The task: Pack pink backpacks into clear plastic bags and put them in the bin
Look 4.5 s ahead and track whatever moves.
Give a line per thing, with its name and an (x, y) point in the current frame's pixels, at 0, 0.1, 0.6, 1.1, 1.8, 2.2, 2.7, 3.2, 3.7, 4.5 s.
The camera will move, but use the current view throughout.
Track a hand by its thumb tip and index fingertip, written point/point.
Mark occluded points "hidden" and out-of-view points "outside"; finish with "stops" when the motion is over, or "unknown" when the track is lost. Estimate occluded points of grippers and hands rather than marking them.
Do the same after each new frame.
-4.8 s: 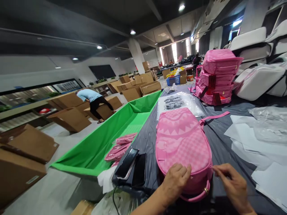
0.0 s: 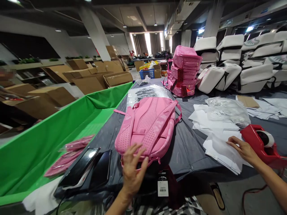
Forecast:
white tissue paper sheet: (224, 149) (222, 145) (214, 195) (191, 185) (167, 171) (162, 164) (164, 170) (166, 172) (169, 179) (162, 198)
left hand: (145, 157)/(147, 149) (161, 165)/(166, 159) (209, 189)/(206, 191) (160, 178)/(156, 169) (172, 178)/(170, 173) (171, 176)/(167, 172) (143, 170)/(146, 171) (158, 161)/(156, 160) (160, 167)/(157, 164) (154, 164)/(155, 165)
right hand: (225, 143)/(227, 143) (225, 141)/(226, 141) (210, 187)/(207, 177) (193, 175)/(190, 174) (162, 156)/(166, 162) (157, 164)/(162, 161) (161, 161)/(163, 159) (160, 161)/(162, 158) (165, 155)/(166, 153) (154, 162)/(153, 165)

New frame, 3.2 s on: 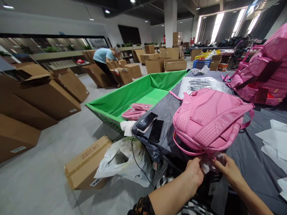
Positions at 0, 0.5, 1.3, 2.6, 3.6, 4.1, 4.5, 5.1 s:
white tissue paper sheet: (214, 173) (217, 182) (210, 193) hidden (205, 174) (212, 175) (215, 179) (220, 185)
left hand: (203, 156)/(203, 154) (204, 163)/(200, 157) (203, 156)/(201, 157) (204, 158)/(196, 153) (205, 162)/(204, 161) (202, 159)/(202, 159) unknown
right hand: (211, 159)/(211, 157) (221, 157)/(218, 156) (208, 155)/(203, 157) unknown

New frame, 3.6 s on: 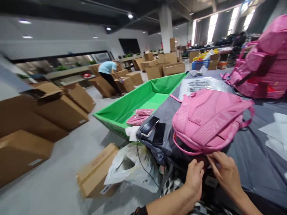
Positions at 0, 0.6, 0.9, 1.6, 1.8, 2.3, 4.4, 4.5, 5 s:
pink backpack: (209, 121) (209, 121) (209, 121) (209, 121) (209, 121) (209, 121) (218, 134) (218, 132) (222, 131)
white tissue paper sheet: (209, 173) (215, 174) (218, 177) (223, 184) (231, 191) (221, 180) hidden hidden hidden
piece of clear tape: hidden hidden hidden hidden outside (211, 160) hidden hidden hidden
right hand: (210, 156)/(209, 159) (239, 168)/(235, 166) unknown

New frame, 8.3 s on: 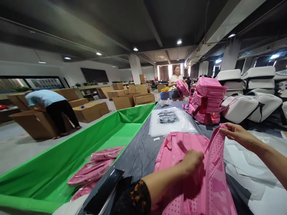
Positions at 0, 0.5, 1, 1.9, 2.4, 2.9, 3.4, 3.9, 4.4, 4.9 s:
pink backpack: (192, 176) (192, 179) (187, 171) (191, 188) (187, 173) (183, 161) (183, 168) (180, 161) (179, 165) (184, 164)
left hand: (208, 161)/(208, 162) (189, 182)/(187, 190) (175, 130)/(173, 133) (176, 146)/(176, 147) (189, 160)/(185, 147) (190, 160)/(187, 147) (189, 157)/(186, 143) (187, 158)/(185, 146) (188, 157)/(186, 146) (186, 153)/(186, 146)
right hand: (217, 127)/(217, 131) (190, 139)/(192, 135) (189, 141)/(188, 137) (186, 149)/(188, 146) (188, 142)/(186, 141) (195, 145)/(193, 141) (172, 141)/(168, 141) (168, 142)/(165, 142) (169, 143)/(170, 141) (166, 140)/(168, 139)

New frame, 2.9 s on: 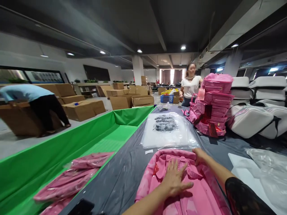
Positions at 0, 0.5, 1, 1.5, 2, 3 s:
pink backpack: (182, 186) (181, 201) (178, 187) (177, 195) (183, 193) (188, 210)
left hand: (193, 190)/(188, 167) (190, 184)/(187, 161) (188, 184)/(186, 165) (189, 184)/(187, 166) (187, 177)/(187, 166) outside
right hand: (197, 163)/(195, 158) (169, 157)/(164, 156) (164, 157)/(160, 157) (165, 159)/(166, 156) (162, 154)/(165, 152) (188, 187)/(184, 177)

